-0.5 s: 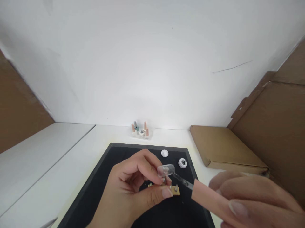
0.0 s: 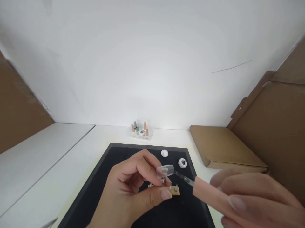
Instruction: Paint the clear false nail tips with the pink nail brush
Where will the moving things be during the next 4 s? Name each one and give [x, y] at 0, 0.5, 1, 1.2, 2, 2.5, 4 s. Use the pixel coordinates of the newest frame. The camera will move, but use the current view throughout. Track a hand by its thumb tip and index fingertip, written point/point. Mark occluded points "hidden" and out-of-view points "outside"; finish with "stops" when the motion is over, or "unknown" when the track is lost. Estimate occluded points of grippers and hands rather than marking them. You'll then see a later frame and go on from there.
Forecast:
pink nail brush: hidden [233, 198] [213, 182] [213, 180] [225, 183] [206, 150] [209, 149]
clear false nail tip on metal holder: [165, 172] [165, 171] [166, 175] [167, 176] [165, 173] [167, 170] [162, 166]
left hand: [184, 190]/[172, 190] [182, 185]/[172, 187] [188, 192]/[177, 198] [188, 193]/[177, 199] [187, 192]/[173, 194] [183, 186]/[172, 181] [182, 176]/[170, 178]

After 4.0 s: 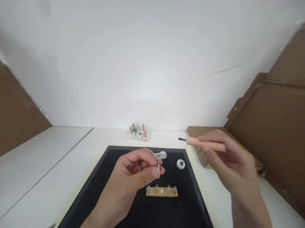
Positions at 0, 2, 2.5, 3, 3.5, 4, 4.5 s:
pink nail brush: [202, 144] hidden hidden hidden [209, 160] [207, 163] [207, 162]
clear false nail tip on metal holder: [159, 158] [164, 160] [163, 162] [162, 162] [157, 159] [169, 164] [168, 168]
left hand: [177, 166]/[167, 168] [180, 171]/[173, 171] [178, 173]/[173, 174] [177, 174]/[172, 174] [170, 170]/[164, 169] [181, 172]/[178, 172] [180, 180]/[176, 179]

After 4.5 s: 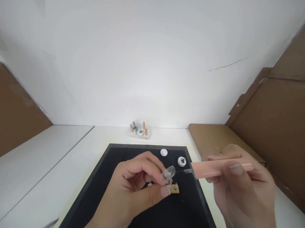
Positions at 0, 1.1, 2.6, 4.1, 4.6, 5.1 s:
pink nail brush: [214, 168] [214, 169] [215, 169] [216, 169] [216, 170] [221, 152]
left hand: [183, 187]/[179, 188] [185, 191]/[180, 192] [187, 193]/[183, 193] [185, 192]/[183, 191] [184, 192]/[185, 192] [186, 199]/[183, 196]
right hand: [233, 157]/[223, 170] [236, 157]/[222, 168] [239, 158]/[224, 169] [237, 160]/[222, 164] [240, 162]/[224, 166] [248, 157]/[233, 148]

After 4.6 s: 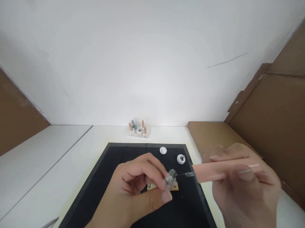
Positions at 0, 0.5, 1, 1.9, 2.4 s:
pink nail brush: [218, 171] [223, 151] [197, 150] [191, 156] [193, 157]
left hand: [183, 195]/[184, 197] [184, 202]/[181, 201] [182, 190]/[181, 199] [170, 176]/[186, 190] [166, 176]/[185, 185]
right hand: [245, 163]/[226, 167] [253, 157]/[236, 147] [187, 189]/[197, 161] [184, 178]/[188, 169] [186, 179]/[189, 170]

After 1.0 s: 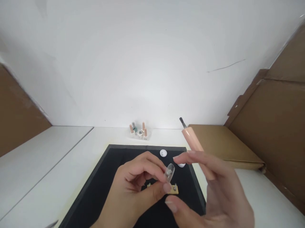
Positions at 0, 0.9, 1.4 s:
pink nail brush: [196, 148] [191, 153] [192, 154]
left hand: [183, 183]/[183, 188] [173, 172]/[187, 182] [169, 172]/[185, 178]
right hand: [187, 181]/[196, 157] [185, 172]/[188, 162] [187, 173]/[189, 164]

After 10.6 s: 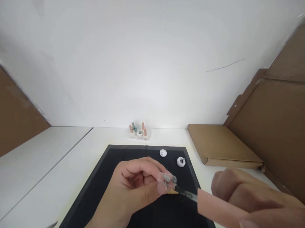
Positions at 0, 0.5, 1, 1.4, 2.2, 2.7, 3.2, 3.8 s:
pink nail brush: hidden hidden hidden [207, 166] [197, 142] [182, 143] [182, 146] [181, 147]
clear false nail tip on metal holder: [167, 180] [168, 179] [163, 168] [161, 159] [159, 157] [162, 163] [165, 164] [166, 164]
left hand: [180, 181]/[177, 182] [179, 183]/[177, 184] [175, 170]/[172, 173] [172, 161]/[171, 164] [170, 160]/[171, 163] [170, 165]/[178, 170] [167, 163]/[181, 168] [167, 163]/[178, 171]

